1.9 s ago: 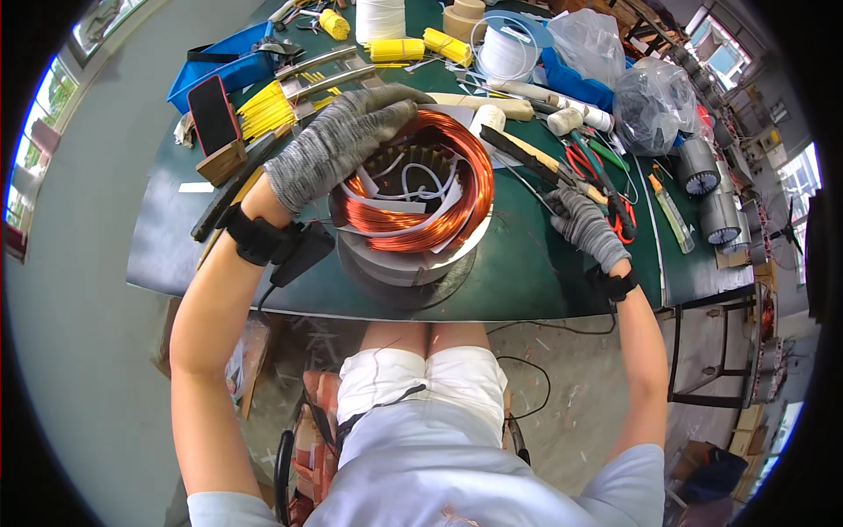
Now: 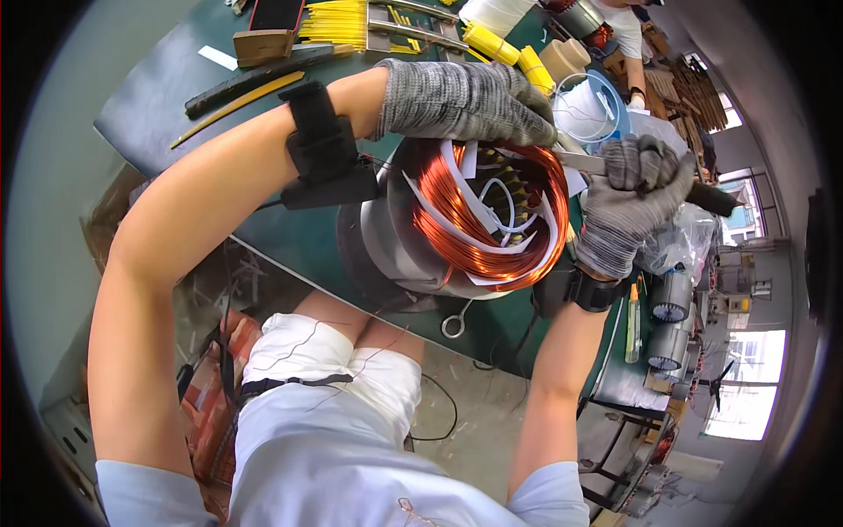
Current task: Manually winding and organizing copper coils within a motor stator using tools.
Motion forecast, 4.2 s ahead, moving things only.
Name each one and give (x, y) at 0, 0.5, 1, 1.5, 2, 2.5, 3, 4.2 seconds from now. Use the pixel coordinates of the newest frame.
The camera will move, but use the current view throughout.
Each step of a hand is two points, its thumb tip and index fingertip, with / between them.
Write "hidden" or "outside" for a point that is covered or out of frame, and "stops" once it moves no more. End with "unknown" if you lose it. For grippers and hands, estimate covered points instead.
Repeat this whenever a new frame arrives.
motor stator with copper coils: (474, 217) (470, 218) (466, 217) (471, 221) (472, 219) (472, 211) (504, 233) (493, 214)
flat blade with black taped handle: (652, 182) (664, 182) (702, 197) (600, 144) (596, 132) (604, 145) (526, 275) hidden
left hand: (506, 135)/(546, 141) (498, 133)/(531, 140) (543, 144)/(566, 140) (546, 143)/(566, 155) (541, 144)/(555, 133) (547, 140)/(555, 130) (489, 211)/(531, 194) (461, 248)/(501, 214)
right hand: (706, 169)/(669, 198) (680, 145)/(653, 180) (679, 181)/(656, 154) (578, 180)/(577, 177) (575, 159)/(574, 150) (569, 175)/(563, 168) (526, 278)/(540, 258) (572, 320)/(592, 302)

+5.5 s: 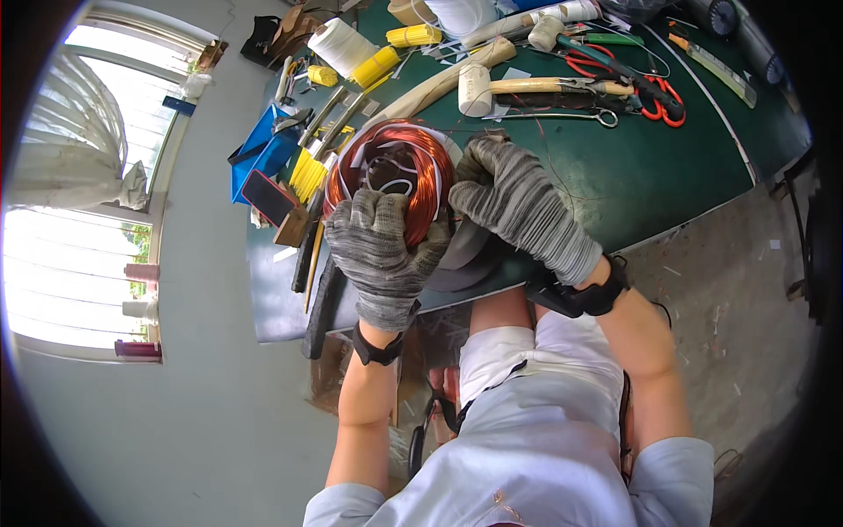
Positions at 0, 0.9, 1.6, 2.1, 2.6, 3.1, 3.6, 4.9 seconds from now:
motor stator with copper coils: (399, 184) (400, 183) (411, 198) (430, 190) (425, 190) (397, 201) (403, 202) (416, 194)
flat blade with black taped handle: (560, 100) (560, 100) hidden hidden hidden hidden hidden (413, 13)
left hand: (436, 222)/(403, 198) (427, 221)/(399, 201) (374, 136)/(392, 110) (387, 143)/(394, 120) (386, 120)/(398, 103) (368, 135)/(382, 110) (366, 132)/(383, 108) (376, 131)/(386, 104)
right hand: (451, 193)/(465, 176) (458, 177)/(468, 166) (462, 120)/(456, 107) (434, 90)/(430, 86) (410, 95)/(413, 97) (536, 90)/(533, 90) (576, 106)/(569, 85) outside

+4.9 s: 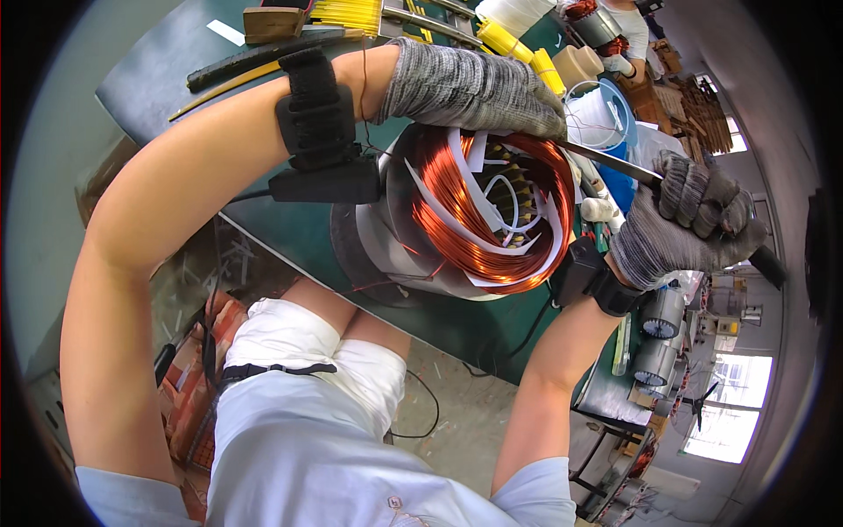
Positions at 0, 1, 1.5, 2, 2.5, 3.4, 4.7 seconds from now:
motor stator with copper coils: (474, 211) (472, 211) (480, 210) (512, 213) (516, 230) (485, 195) (496, 193)
flat blade with black taped handle: (672, 191) (674, 214) (589, 225) (549, 282) stops
white insulation paper sheet: hidden hidden (546, 213) (505, 200) (552, 201) (478, 270) (510, 244)
left hand: (515, 121)/(551, 129) (529, 136)/(571, 136) (539, 130)/(555, 135) outside (470, 293)/(549, 246) (460, 224)/(575, 168) (491, 243)/(568, 152)
right hand: (765, 227)/(721, 239) (648, 206)/(635, 194) (559, 237)/(563, 227) (502, 201)/(525, 194) (566, 202)/(576, 199) (497, 299)/(531, 276) (512, 294)/(532, 295)

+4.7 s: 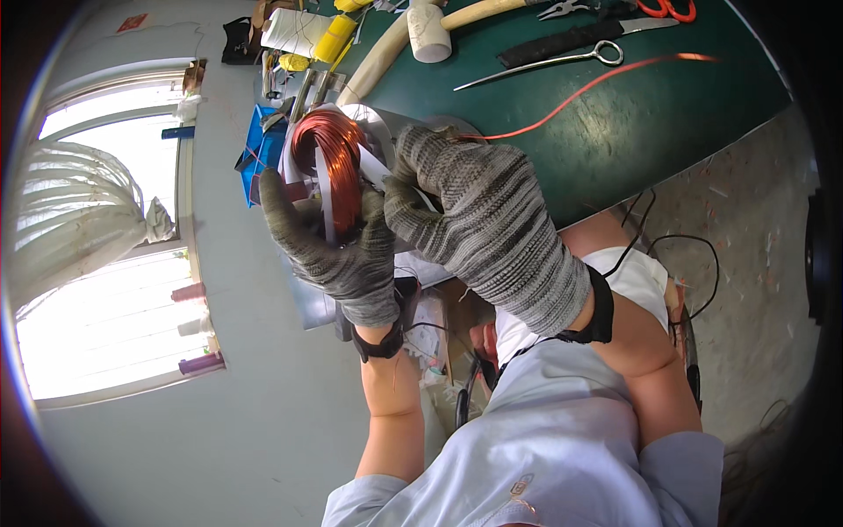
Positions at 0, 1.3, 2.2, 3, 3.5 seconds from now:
motor stator with copper coils: (345, 171) (387, 164) (413, 149) (406, 149) (369, 183)
white insulation paper sheet: (377, 171) (390, 81) (342, 49) (300, 81) hidden
left hand: (380, 184)/(262, 182) (306, 135)/(324, 111) (331, 133)/(326, 99) (323, 132)/(323, 99) (300, 130)/(316, 106)
right hand: (396, 200)/(409, 174) (359, 85)/(370, 72) (365, 49)/(370, 36) (325, 88)/(314, 85) (294, 121)/(295, 106)

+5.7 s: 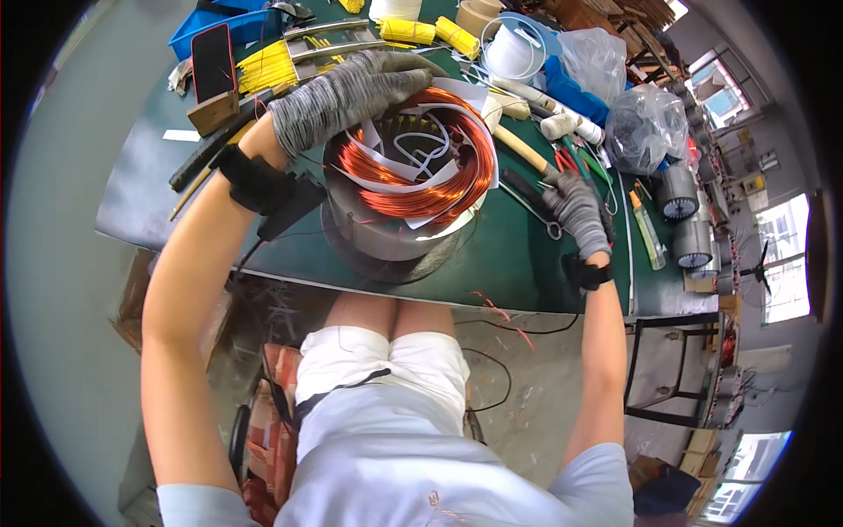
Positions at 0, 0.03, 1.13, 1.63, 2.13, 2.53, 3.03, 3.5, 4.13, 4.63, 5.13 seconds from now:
motor stator with copper coils: (410, 169) (412, 170) (423, 175) (423, 178) (422, 179) (438, 182) (409, 173) (405, 166) (460, 179) (446, 176) (433, 158)
flat blade with black taped handle: (533, 195) (534, 194) (550, 71) (588, 146) (526, 57) (506, 66) (514, 203) stops
white insulation paper sheet: (464, 95) (465, 95) (483, 100) hidden hidden hidden hidden hidden hidden hidden hidden
long-nose pliers: hidden hidden hidden hidden hidden hidden hidden (593, 178) (506, 206) (514, 191) (519, 180)
left hand: (407, 101)/(435, 84) (410, 99)/(436, 82) (417, 99)/(451, 84) (423, 106)/(456, 88) (447, 92)/(467, 87) (452, 94)/(473, 93) (419, 86)/(435, 87) (415, 75)/(425, 82) (480, 128)/(470, 135) (461, 123)/(449, 127) (446, 99)/(459, 107)
right hand: (543, 190)/(544, 177) (542, 197)/(543, 182) (621, 22)/(606, 69) (655, 110)/(592, 148) (518, 89)/(511, 80) (502, 113)/(504, 111) (537, 192)/(540, 185) (598, 197)/(598, 178) (522, 243)/(511, 226) (537, 231)/(516, 220) (532, 203)/(512, 210)

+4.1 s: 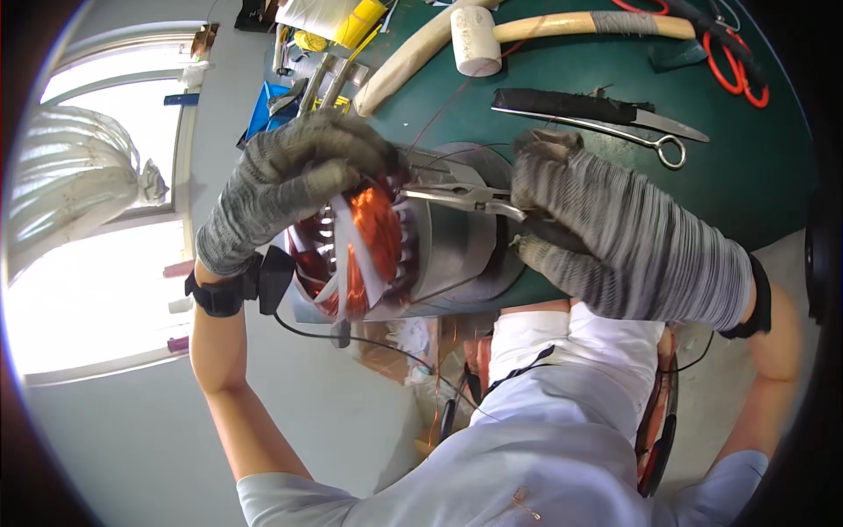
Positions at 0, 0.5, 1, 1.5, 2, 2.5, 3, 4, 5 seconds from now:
motor stator with copper coils: (382, 244) (388, 233) (359, 232) (405, 227) (393, 228) (387, 225) (419, 203) (362, 253) (367, 242)
long-nose pliers: (494, 202) (459, 199) (454, 178) (453, 146) (555, 114) (563, 56) (381, 91) (520, 183) (478, 182)
left hand: (349, 177)/(373, 167) (349, 173)/(362, 170) (314, 177)/(346, 147) (322, 148)/(353, 122) (317, 171)/(328, 143) (308, 174)/(329, 133) (344, 126)/(372, 91) (360, 175)/(364, 167) (320, 182)/(346, 148)
right hand: (545, 245)/(530, 216) (530, 239)/(519, 214) (459, 228)/(493, 211) (416, 137)/(519, 143) (556, 138)/(530, 90) (532, 71)/(475, 12) (341, 108)/(328, 84) (574, 224)/(556, 168) (497, 233)/(496, 183)

